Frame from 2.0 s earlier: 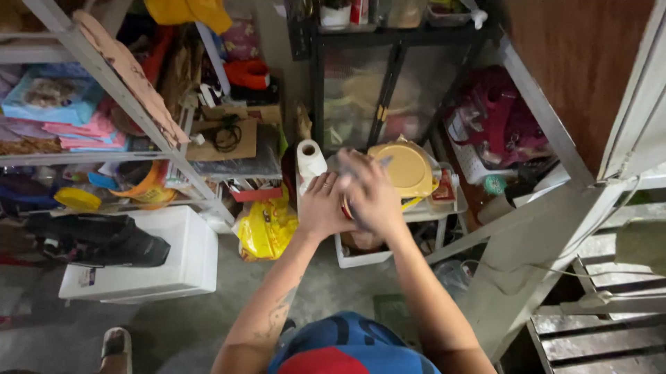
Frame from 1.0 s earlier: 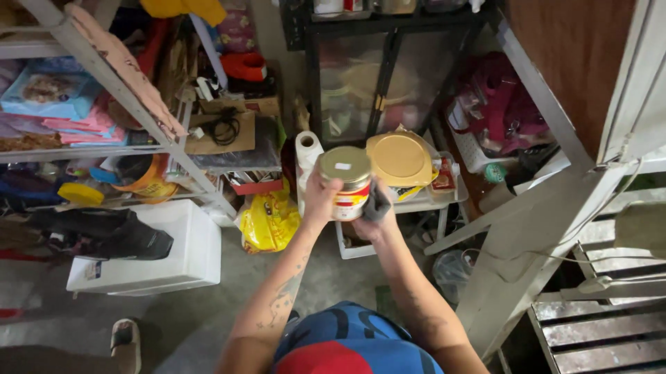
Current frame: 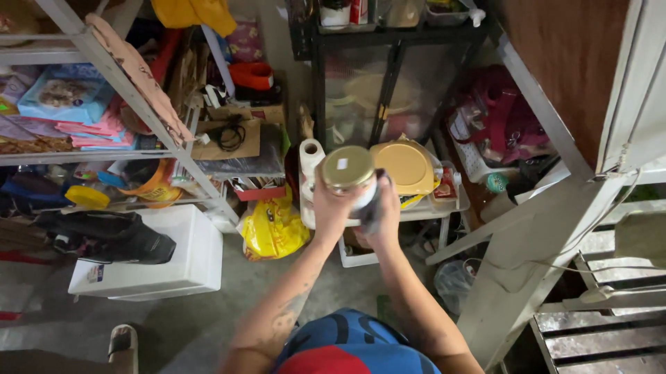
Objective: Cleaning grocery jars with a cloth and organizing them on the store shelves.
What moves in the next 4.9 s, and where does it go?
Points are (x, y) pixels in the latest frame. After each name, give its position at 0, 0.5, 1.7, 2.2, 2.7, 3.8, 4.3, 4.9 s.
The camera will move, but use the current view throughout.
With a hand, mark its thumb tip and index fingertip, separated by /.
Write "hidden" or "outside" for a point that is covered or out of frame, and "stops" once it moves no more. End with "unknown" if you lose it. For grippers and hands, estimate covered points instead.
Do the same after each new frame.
gold-lidded jar with red and yellow label: (351, 179) (355, 192) (343, 186) (339, 179) (342, 197) (343, 194) (343, 186) (333, 182)
dark grey cleaning cloth: (373, 206) (384, 217) (383, 193) (369, 206) (365, 174) (368, 197) (356, 216) (371, 195)
left hand: (363, 187)/(330, 157) (352, 196)/(345, 150) (343, 180)/(310, 154) (320, 169)/(313, 156) (363, 215)/(342, 173) (341, 183)/(332, 162) (355, 184)/(331, 155) (357, 206)/(318, 155)
right hand: (384, 180)/(378, 168) (386, 182)/(362, 177) (394, 170)/(395, 163) (387, 179)/(380, 154) (339, 192)/(327, 173) (378, 165)/(367, 145) (370, 185)/(372, 172) (388, 172)/(385, 167)

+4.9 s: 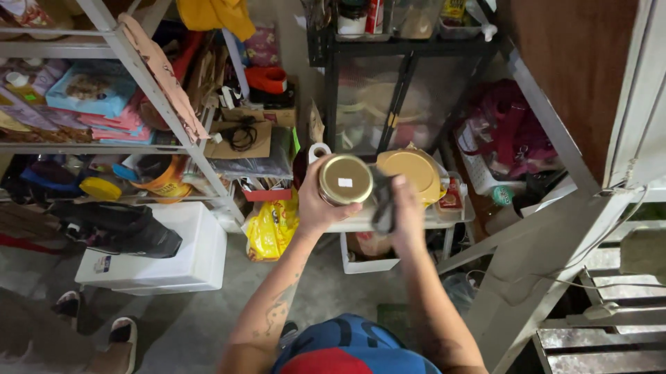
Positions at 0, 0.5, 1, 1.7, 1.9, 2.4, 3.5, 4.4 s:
gold-lidded jar with red and yellow label: (346, 185) (369, 206) (353, 198) (345, 189) (345, 188) (349, 199) (357, 182) (329, 181)
dark grey cleaning cloth: (382, 201) (387, 183) (380, 195) (366, 220) (370, 215) (377, 212) (385, 198) (362, 211)
left hand: (368, 209)/(333, 158) (389, 239)/(364, 184) (357, 180)/(344, 167) (366, 217)/(330, 162) (371, 216)/(332, 162) (348, 193)/(341, 164) (348, 176)/(334, 148) (346, 204)/(314, 160)
right hand: (399, 179)/(396, 174) (391, 157)/(391, 155) (376, 163)/(373, 154) (382, 182)/(364, 182) (380, 185)/(374, 192) (378, 177)/(366, 171) (395, 173)/(374, 164) (367, 200)/(364, 196)

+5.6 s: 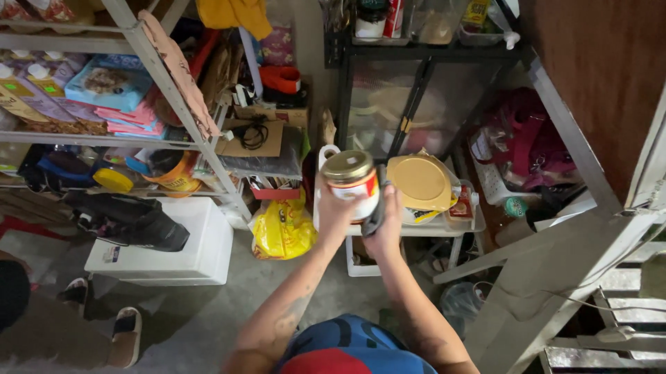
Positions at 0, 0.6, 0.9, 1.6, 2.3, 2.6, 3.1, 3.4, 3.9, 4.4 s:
gold-lidded jar with red and yellow label: (352, 185) (345, 204) (351, 213) (359, 206) (346, 193) (341, 188) (334, 183) (346, 196) (344, 188) (340, 195)
dark grey cleaning cloth: (376, 211) (359, 201) (365, 184) (369, 191) (375, 203) (371, 195) (347, 193) (373, 181) (385, 187) (359, 177)
left hand: (377, 191)/(326, 163) (346, 194)/(343, 179) (369, 229)/(354, 190) (377, 232)/(355, 182) (338, 187)/(329, 165) (353, 179)/(329, 158) (328, 168)/(313, 162) (338, 181)/(333, 173) (319, 176)/(323, 173) (337, 185)/(327, 173)
right hand: (393, 183)/(382, 187) (364, 180)/(359, 163) (344, 204)/(344, 174) (366, 175)/(358, 166) (376, 180)/(362, 180) (370, 178)/(372, 171) (337, 203)/(328, 176) (369, 174)/(375, 156) (392, 175)/(388, 176) (346, 186)/(346, 150)

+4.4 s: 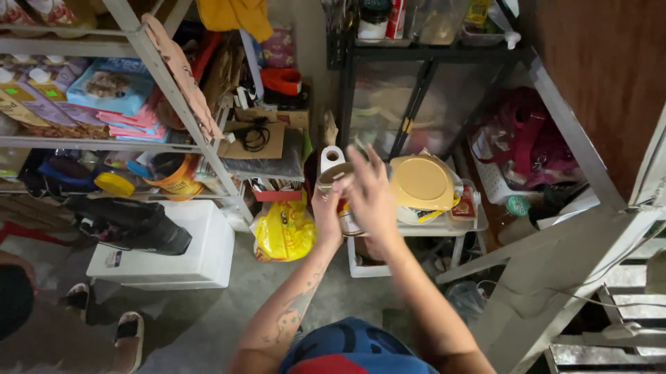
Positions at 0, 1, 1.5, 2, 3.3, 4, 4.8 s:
gold-lidded jar with red and yellow label: (341, 194) (344, 205) (335, 184) (356, 195) (345, 185) (366, 207) (337, 185)
dark grey cleaning cloth: (361, 177) (358, 192) (351, 198) (374, 235) (376, 211) (378, 192) (354, 225)
left hand: (339, 184)/(328, 171) (367, 221)/(354, 187) (345, 181)/(328, 170) (351, 199)/(347, 156) (349, 176)/(331, 159) (384, 230)/(364, 182) (334, 175)/(320, 162)
right hand: (348, 185)/(348, 149) (339, 216)/(340, 185) (332, 216)/(360, 169) (387, 193)/(366, 190) (388, 188)/(382, 189) (370, 181)/(370, 167) (380, 193)/(345, 189)

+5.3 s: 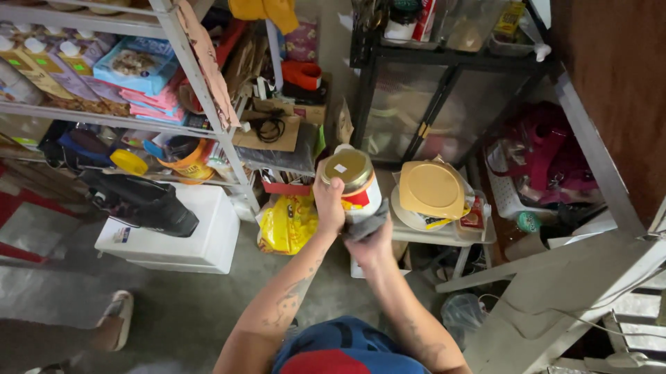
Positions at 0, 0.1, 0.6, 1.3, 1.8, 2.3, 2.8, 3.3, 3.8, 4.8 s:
gold-lidded jar with red and yellow label: (353, 184) (355, 197) (346, 185) (316, 179) (296, 171) (296, 187) (292, 182) (340, 188) (360, 194) (334, 193)
dark grey cleaning cloth: (367, 222) (381, 221) (368, 195) (315, 169) (295, 192) (323, 220) (299, 204) (377, 210) (373, 177) (339, 166)
left hand: (339, 178)/(339, 160) (340, 185)/(348, 167) (356, 186)/(338, 160) (340, 206)/(321, 161) (309, 160)/(282, 153) (301, 171)/(286, 156) (302, 174)/(283, 163) (356, 195)/(322, 161) (381, 217)/(353, 172) (330, 174)/(319, 171)
right hand: (388, 187)/(365, 186) (385, 185)/(362, 186) (383, 163)/(366, 154) (298, 171)/(299, 146) (292, 181)/(311, 148) (329, 174)/(319, 175) (302, 194)/(305, 164) (381, 186)/(380, 185) (358, 194)/(359, 168) (326, 180)/(323, 154)

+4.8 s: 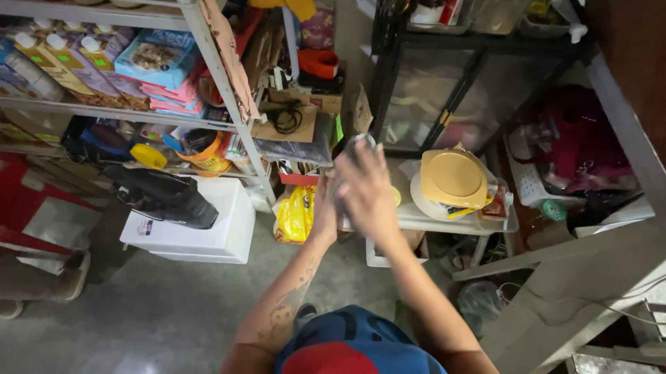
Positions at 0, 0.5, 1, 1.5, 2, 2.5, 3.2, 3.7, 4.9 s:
gold-lidded jar with red and yellow label: (343, 194) (331, 192) (331, 172) (323, 168) (311, 162) (312, 180) (293, 166) (303, 160) (304, 180)
dark grey cleaning cloth: (352, 171) (343, 196) (349, 204) (341, 212) (331, 202) (333, 172) (314, 169) (328, 198) (300, 162)
left hand: (340, 175)/(327, 170) (320, 165)/(309, 162) (339, 164)/(318, 151) (318, 166)/(296, 149) (311, 156)/(291, 139) (332, 204)/(309, 158) (306, 151)/(281, 147) (295, 170)/(278, 137) (334, 196)/(297, 160)
right hand: (339, 186)/(335, 159) (349, 176)/(350, 150) (360, 181)/(368, 168) (363, 156)/(349, 152) (356, 177)/(331, 165) (340, 146)/(337, 149) (284, 194)/(293, 160) (347, 162)/(316, 161) (304, 185)/(295, 173)

